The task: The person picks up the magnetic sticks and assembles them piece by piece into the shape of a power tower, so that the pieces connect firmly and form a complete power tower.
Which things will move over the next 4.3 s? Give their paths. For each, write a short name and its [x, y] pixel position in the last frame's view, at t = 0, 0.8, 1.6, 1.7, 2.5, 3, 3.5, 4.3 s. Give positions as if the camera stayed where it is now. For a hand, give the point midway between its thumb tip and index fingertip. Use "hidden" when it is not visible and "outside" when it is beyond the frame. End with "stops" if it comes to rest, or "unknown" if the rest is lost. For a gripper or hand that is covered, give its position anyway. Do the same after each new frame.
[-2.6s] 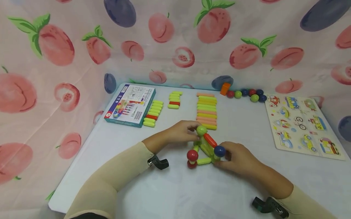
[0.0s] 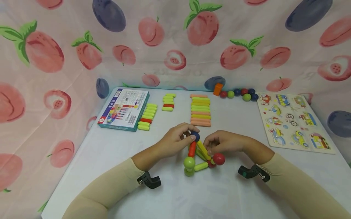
magnetic stick and ball tower: [201, 157] [199, 156] [198, 158] [198, 158] [198, 159] [197, 159] [199, 152] [201, 148]
long yellow magnetic stick: [203, 150] [195, 149] [189, 154] [189, 154] [189, 154] [189, 154] [191, 153] [195, 149]
long peach magnetic stick: [201, 124] [201, 124] [199, 125] [204, 128] [202, 148] [200, 151] [199, 143] [200, 138]
left hand: [198, 134] [188, 151] [200, 136] [199, 135] [197, 135] [193, 136] [189, 144] [170, 111]
right hand: [207, 152] [205, 148] [206, 131] [208, 132] [204, 150] [206, 160] [208, 153] [213, 140]

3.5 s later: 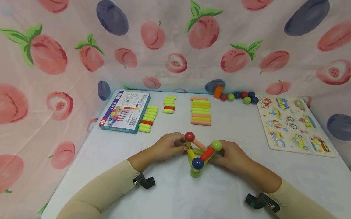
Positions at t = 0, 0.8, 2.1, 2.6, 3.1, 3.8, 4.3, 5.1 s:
magnetic stick and ball tower: [200, 154] [202, 150] [202, 149] [202, 149] [198, 147] [195, 150] stops
long yellow magnetic stick: [191, 155] [196, 151] [196, 151] [196, 150] [194, 141] stops
short lime magnetic stick: [168, 112] [169, 113] [202, 135] [203, 134] [207, 141] [203, 146] stops
short red magnetic stick: [169, 108] [169, 108] [169, 108] [169, 108] [169, 108] [169, 108] [169, 108] [186, 113]
left hand: [190, 146] [171, 113] [192, 128] [191, 144] [197, 138] [179, 143] [176, 128] [184, 115]
right hand: [208, 155] [213, 142] unknown

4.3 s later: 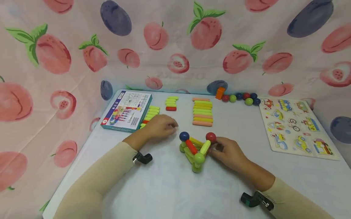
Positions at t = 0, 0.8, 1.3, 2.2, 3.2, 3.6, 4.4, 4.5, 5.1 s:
magnetic stick and ball tower: [197, 150] [197, 150] [197, 151] [198, 150] [197, 150] [198, 150] [204, 147] stops
short red magnetic stick: [171, 109] [187, 114] [199, 130] [201, 137] [198, 137] [199, 136] [212, 139] stops
left hand: [178, 128] [185, 116] [196, 130] [197, 135] [184, 133] [183, 145] [190, 154] stops
right hand: [209, 147] [211, 146] [211, 147] [211, 147] [212, 136] [213, 146] [215, 162] stops

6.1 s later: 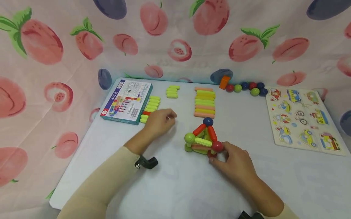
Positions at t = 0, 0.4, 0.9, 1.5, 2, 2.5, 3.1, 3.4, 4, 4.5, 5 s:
short lime magnetic stick: [203, 142] [203, 143] [203, 143] [203, 143] [203, 144] [213, 138] [213, 138] [213, 138] [212, 138] [213, 137] [211, 132]
short red magnetic stick: [212, 134] [212, 134] [212, 135] [212, 134] [211, 134] [204, 129] [202, 130] [202, 130] [202, 130] [202, 130] [205, 142]
short lime magnetic stick: [172, 96] [184, 99] [203, 105] [209, 115] [207, 115] [190, 125] [188, 128] [188, 128] [189, 128] [189, 131] [218, 152]
short lime magnetic stick: [172, 92] [172, 92] [172, 92] [172, 92] [172, 92] [172, 92] [174, 93] [178, 97] [217, 116] [215, 116] [197, 125]
left hand: [178, 120] [175, 97] [202, 106] [213, 117] [210, 119] [195, 127] [174, 95] [180, 96] [217, 116] [216, 119] [192, 107]
right hand: [214, 154] [212, 151] [215, 154] [213, 155] [214, 153] [215, 136] [220, 140] [218, 153] [209, 158] [212, 155] [222, 139]

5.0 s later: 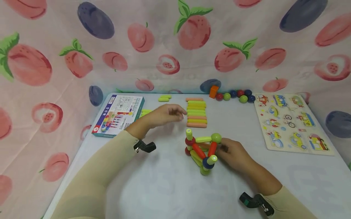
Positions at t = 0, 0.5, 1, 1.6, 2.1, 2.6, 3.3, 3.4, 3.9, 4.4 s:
magnetic stick and ball tower: [202, 153] [202, 153] [198, 152] [198, 151] [198, 152] [190, 148] stops
short lime magnetic stick: [203, 140] [203, 140] [196, 140] [196, 141] [197, 141] [197, 142] [200, 143] stops
short red magnetic stick: [199, 151] [199, 152] [195, 153] [195, 153] [193, 153] [184, 141] [187, 141] stops
short lime magnetic stick: [212, 160] [212, 160] [211, 158] [211, 159] [207, 161] [175, 149] [177, 147] stops
short lime magnetic stick: [189, 134] [189, 135] [182, 140] [182, 139] [183, 138] [190, 124] [196, 125] stops
short lime magnetic stick: [163, 100] [166, 104] [208, 127] [209, 128] [212, 131] [208, 149] [210, 152] stops
green magnetic ball: [243, 99] [243, 99] [243, 99] [243, 99] [243, 99] [243, 99] [236, 99] [222, 97] [197, 118] [196, 117]
left hand: [183, 116] [170, 103] [209, 125] [193, 123] [184, 142] [189, 129] [197, 127] [197, 126] [196, 127] [196, 129]
right hand: [215, 146] [214, 148] [207, 145] [208, 145] [209, 148] unknown

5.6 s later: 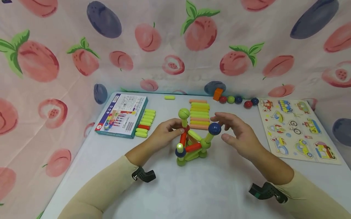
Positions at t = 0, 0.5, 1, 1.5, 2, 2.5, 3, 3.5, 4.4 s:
magnetic stick and ball tower: [192, 143] [193, 143] [192, 143] [195, 150] [202, 158] [202, 157] [203, 157] [203, 157] [194, 144]
short lime magnetic stick: [195, 136] [195, 136] [194, 135] [191, 142] [193, 150] [193, 150] [193, 150] [193, 150] [187, 136]
short red magnetic stick: [183, 138] [183, 138] [183, 138] [195, 155] [207, 162] [207, 162] [207, 162] [207, 161] [195, 148]
short lime magnetic stick: [180, 148] [180, 148] [180, 148] [213, 155] [221, 149] [221, 150] [221, 151] [220, 151] [212, 141]
short lime magnetic stick: [184, 123] [185, 123] [183, 123] [181, 148] hidden hidden hidden hidden hidden
short lime magnetic stick: [209, 137] [207, 139] [206, 138] [201, 130] [199, 131] [196, 133] [194, 134] [193, 135] [192, 122]
green magnetic ball: [184, 114] [184, 114] [183, 114] [179, 141] [194, 161] [194, 161] [194, 161] [194, 161] [181, 139]
blue magnetic ball: [214, 129] [211, 131] [207, 129] [201, 121] [194, 130] [195, 130] [194, 126] [194, 126] [193, 112]
blue magnetic ball: [239, 100] [239, 100] [239, 100] [239, 100] [239, 100] [238, 122] [235, 139] [232, 139] [217, 136]
left hand: [186, 128] [186, 127] [185, 128] [181, 150] [185, 158] [195, 137] [196, 138] [194, 140] [190, 125]
right hand: [218, 126] [210, 136] [208, 141] [204, 133] [214, 121] [233, 122] [225, 140] [221, 153] [212, 132]

